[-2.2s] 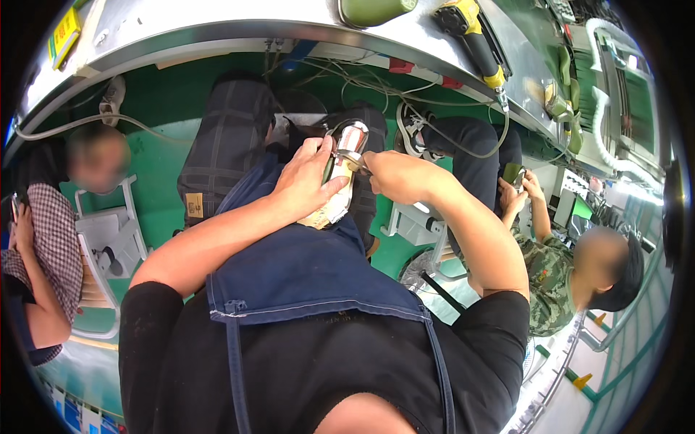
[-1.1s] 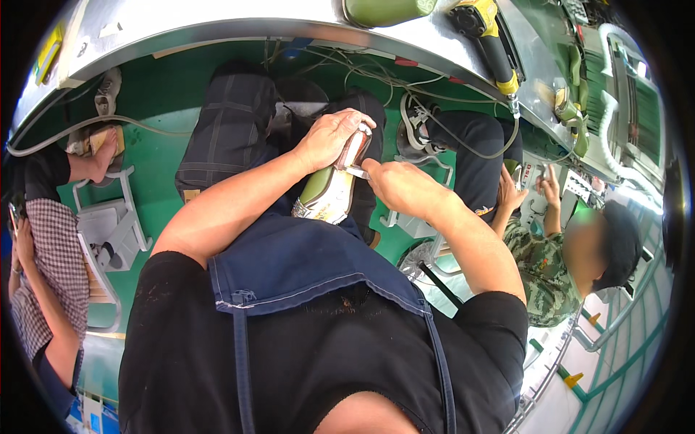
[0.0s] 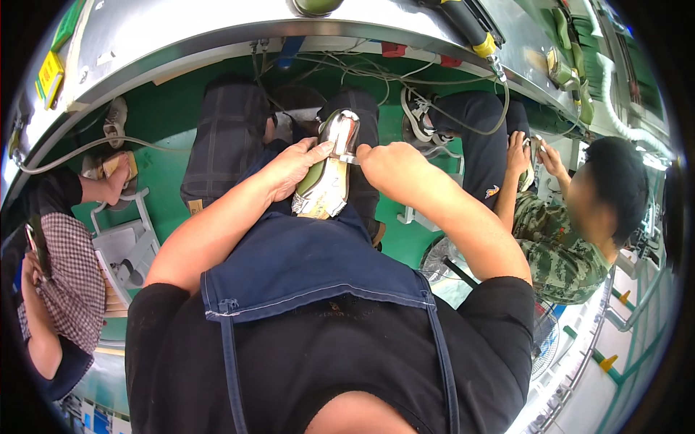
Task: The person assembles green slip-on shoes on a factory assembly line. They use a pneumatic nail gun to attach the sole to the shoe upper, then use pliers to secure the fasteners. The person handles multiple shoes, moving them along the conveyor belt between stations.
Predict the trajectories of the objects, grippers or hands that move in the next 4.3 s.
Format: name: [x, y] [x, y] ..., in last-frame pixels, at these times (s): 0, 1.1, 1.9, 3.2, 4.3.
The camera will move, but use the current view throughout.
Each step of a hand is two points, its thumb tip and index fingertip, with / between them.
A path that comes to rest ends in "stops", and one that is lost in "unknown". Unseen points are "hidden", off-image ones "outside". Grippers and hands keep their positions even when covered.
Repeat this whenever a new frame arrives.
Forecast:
green shoe last with glitter-strap sandal: [328, 168] [331, 170] [327, 183] [328, 168] [337, 177]
yellow and black pneumatic nail gun: [465, 20] outside [382, 157] [477, 10] hidden
left hand: [332, 143]/[331, 146] [333, 152]/[323, 147] [342, 163]/[326, 150] [354, 161]/[344, 155] [342, 197]/[343, 113]
right hand: [375, 171]/[373, 161] [443, 19]/outside [391, 191]/[388, 175] outside [348, 231]/[367, 221]

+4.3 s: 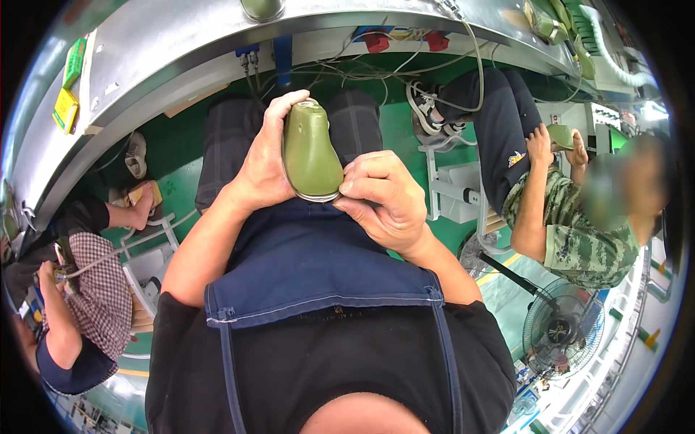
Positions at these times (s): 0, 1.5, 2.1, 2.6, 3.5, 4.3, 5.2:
green shoe last with glitter-strap sandal: [312, 152] [323, 175] [325, 183] [313, 166] [308, 172] [304, 176] [384, 11]
green shoe last with glitter-strap sandal: [262, 8] [262, 8] [262, 8] [262, 8] [262, 8] [262, 8] outside
left hand: [331, 178]/[306, 92] [332, 210]/[310, 146] [336, 210]/[308, 150] [326, 191]/[316, 138] [306, 162]/[313, 132] [316, 202]/[302, 128] [301, 8]/outside
right hand: [332, 205]/[342, 186] [319, 193]/[317, 152] [313, 212]/[316, 156] [340, 143]/[315, 120] [316, 173]/[312, 131] [310, 231]/[315, 126] [396, 69]/[399, 25]

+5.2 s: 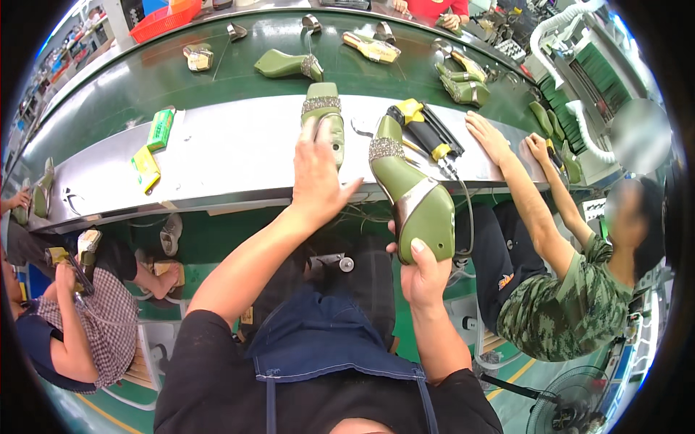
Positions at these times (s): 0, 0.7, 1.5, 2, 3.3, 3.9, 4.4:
green shoe last with glitter-strap sandal: [410, 193] [276, 77] [238, 56] stops
green shoe last with glitter-strap sandal: [323, 122] [212, 82] [212, 60] [224, 50] stops
green shoe last with glitter band and insole: [371, 48] [371, 48] [371, 48] [371, 48] [371, 48] [349, 32] [333, 40]
left hand: [356, 177]/[330, 123] [217, 98]/[213, 93] [221, 78]/[203, 66] [245, 91]/[243, 65] [356, 66]/[369, 49] [340, 45]/[331, 35] [303, 39]/[295, 49]
right hand: [414, 239]/[419, 204] [275, 101]/[284, 85] [250, 110]/[255, 82] [407, 126]/[435, 112] [411, 120]/[442, 112] stops

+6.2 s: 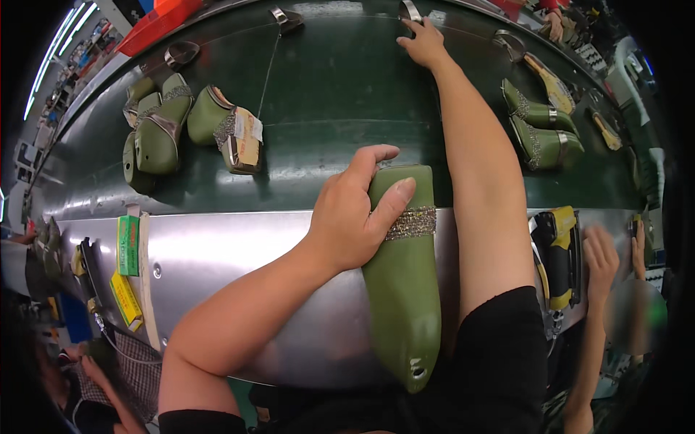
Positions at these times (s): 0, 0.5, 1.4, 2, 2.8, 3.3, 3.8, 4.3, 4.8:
green shoe last with glitter band and insole: [404, 266] [412, 267] [441, 398] [441, 398] [441, 398] [452, 365] outside outside outside
metallic heel strap loop: [409, 13] [401, 20] [399, 302] [444, 286] [443, 256] [432, 234] [450, 283] [401, 383] [394, 371]
left hand: [410, 186]/[389, 154] [415, 180]/[394, 152] outside/[483, 393] [413, 429]/[418, 371] [465, 311]/[476, 286] [474, 317]/[489, 277] [457, 396]/[492, 344] outside/[392, 406] [390, 411]/[391, 409]
right hand: [397, 39]/[401, 21] [399, 51]/[396, 49] outside [511, 395]/[496, 371] [427, 385]/[432, 390] [399, 345]/[486, 296] [445, 402]/[454, 368] [404, 423]/[405, 405] [394, 396]/[396, 388]

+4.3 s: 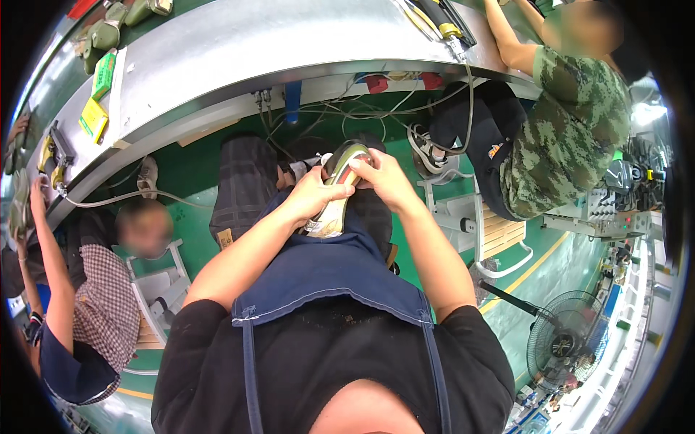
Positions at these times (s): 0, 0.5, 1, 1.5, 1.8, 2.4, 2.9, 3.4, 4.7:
green shoe last with glitter band and insole: [337, 191] [334, 191] [331, 184] [335, 177] [337, 176] [337, 176] [336, 179] [335, 180] [334, 188]
metallic heel strap loop: [343, 158] [335, 152] [333, 147] [338, 138] stops
left hand: [353, 189]/[341, 173] [339, 170]/[343, 180] [318, 140]/[326, 146] [334, 136]/[337, 136] [334, 141]/[337, 133] stops
right hand: [354, 160]/[350, 159] [335, 147]/[339, 159] [337, 146]/[339, 148] [343, 143]/[343, 139] [345, 144]/[348, 139] [344, 145]/[344, 131] [346, 145]/[345, 133] [349, 145]/[347, 134] [344, 142]/[346, 139]

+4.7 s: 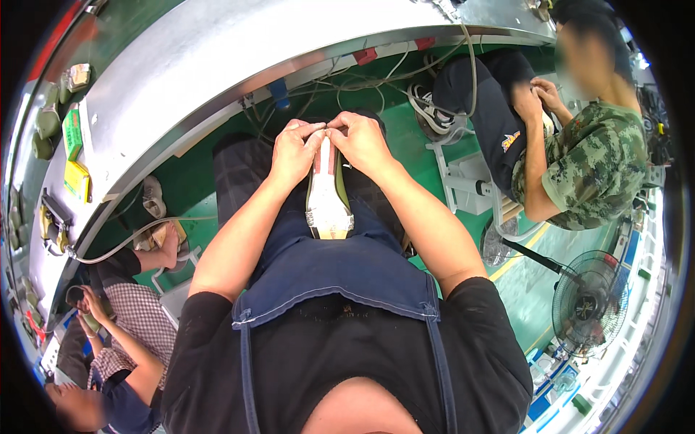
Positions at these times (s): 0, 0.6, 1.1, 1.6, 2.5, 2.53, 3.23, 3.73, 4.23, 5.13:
green shoe last with glitter band and insole: [328, 187] [329, 186] [330, 184] [328, 181] [324, 179] [325, 179] [330, 177] [329, 171] [329, 171] [325, 178]
yellow-handled metal pliers: outside outside outside outside outside outside [318, 152] [313, 144] [315, 145] [311, 160]
left hand: [321, 134]/[320, 125] [338, 194]/[327, 171] [333, 188]/[317, 170] [334, 189]/[328, 170] [331, 187]/[308, 150] [331, 187]/[308, 150] [335, 182]/[310, 145] [337, 177]/[307, 142] [336, 178]/[310, 143] [312, 149]/[329, 161]
right hand: [331, 132]/[333, 127] [320, 175]/[324, 178] [320, 169]/[318, 176] [321, 174]/[333, 184] outside [374, 4]/outside [355, 158]/[347, 149] [346, 154]/[346, 143] [355, 151]/[342, 141] [355, 160]/[351, 153]

